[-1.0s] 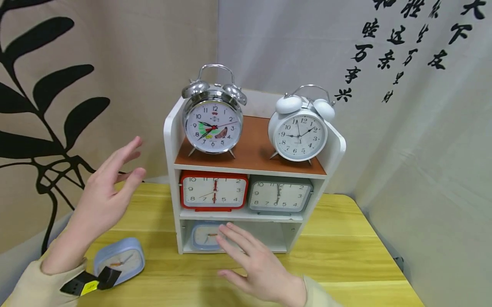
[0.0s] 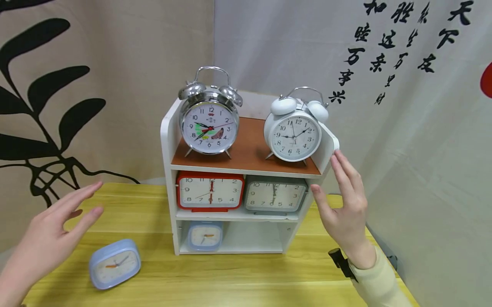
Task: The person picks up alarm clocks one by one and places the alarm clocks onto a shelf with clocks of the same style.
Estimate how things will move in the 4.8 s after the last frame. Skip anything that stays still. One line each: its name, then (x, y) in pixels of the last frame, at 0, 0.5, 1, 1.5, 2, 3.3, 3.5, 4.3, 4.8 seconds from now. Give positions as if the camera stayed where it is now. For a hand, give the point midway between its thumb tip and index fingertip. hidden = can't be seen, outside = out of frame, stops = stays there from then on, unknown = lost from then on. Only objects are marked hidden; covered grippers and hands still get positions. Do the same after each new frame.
small light blue alarm clock: (115, 264) (115, 264) (115, 264) (116, 263) (116, 263) (169, 261) (179, 263) (211, 266) (233, 262)
left hand: (101, 195) (119, 220) (118, 235) (116, 245) (114, 248) (168, 253) (179, 256) (212, 259) (233, 255)
right hand: (317, 171) (324, 151) (320, 149) (321, 151) stops

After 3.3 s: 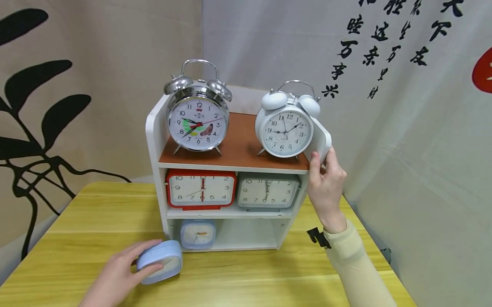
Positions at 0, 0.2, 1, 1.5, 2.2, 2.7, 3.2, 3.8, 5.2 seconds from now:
small light blue alarm clock: (160, 261) (170, 264) (203, 266) (225, 260) (248, 252) (253, 244) (254, 239) (253, 235) (254, 233)
left hand: (160, 253) (171, 256) (205, 258) (226, 254) (247, 245) (253, 237) (252, 232) stops

